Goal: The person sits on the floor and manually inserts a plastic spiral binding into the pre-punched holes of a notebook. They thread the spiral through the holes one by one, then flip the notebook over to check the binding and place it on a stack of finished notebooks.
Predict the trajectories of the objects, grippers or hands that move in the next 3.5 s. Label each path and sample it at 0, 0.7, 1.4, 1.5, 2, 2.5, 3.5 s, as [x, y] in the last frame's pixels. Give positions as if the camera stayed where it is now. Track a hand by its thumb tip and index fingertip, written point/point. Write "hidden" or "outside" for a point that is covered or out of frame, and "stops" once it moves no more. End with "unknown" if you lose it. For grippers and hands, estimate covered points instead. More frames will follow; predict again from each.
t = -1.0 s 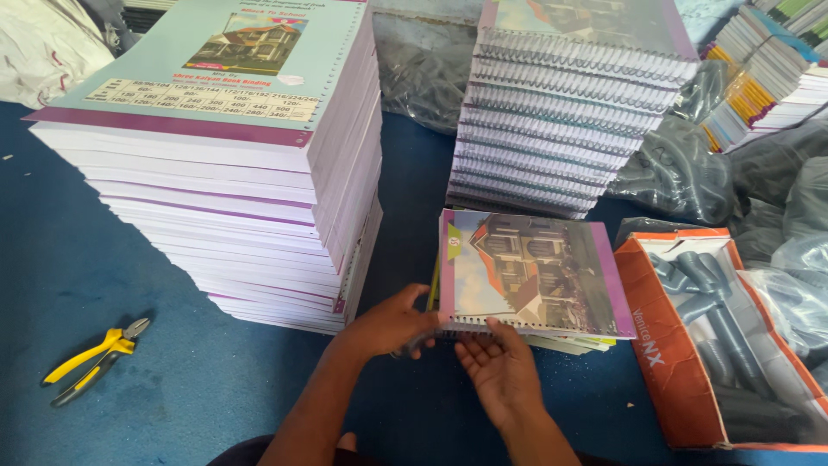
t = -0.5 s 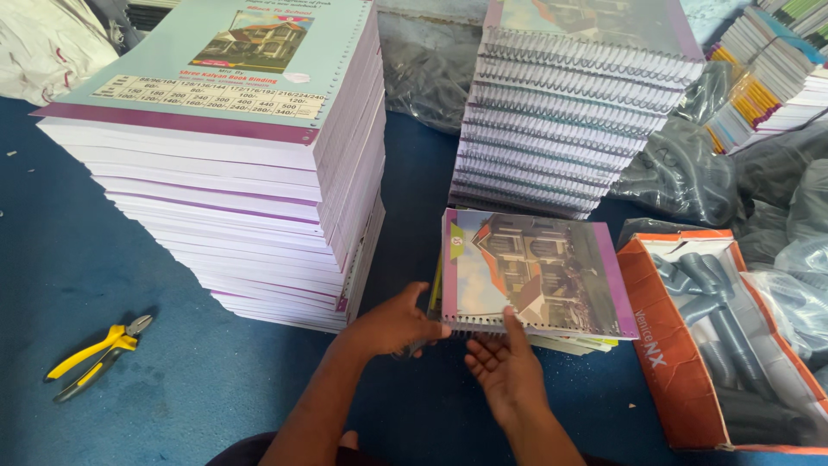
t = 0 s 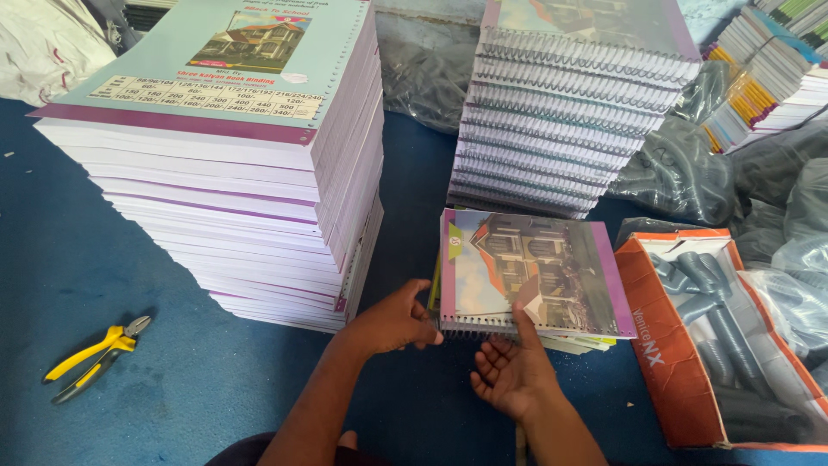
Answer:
left hand: [441, 340]/[424, 285] [446, 315]/[430, 295] [445, 340]/[428, 289] [442, 334]/[426, 283] [436, 329]/[420, 284] [462, 324]/[462, 351] [467, 313]/[458, 323]
right hand: [519, 306]/[494, 342] [532, 320]/[507, 318] [530, 314]/[505, 322] [530, 310]/[502, 329] [520, 316]/[502, 324] [519, 308]/[509, 341] [525, 318]/[504, 322]

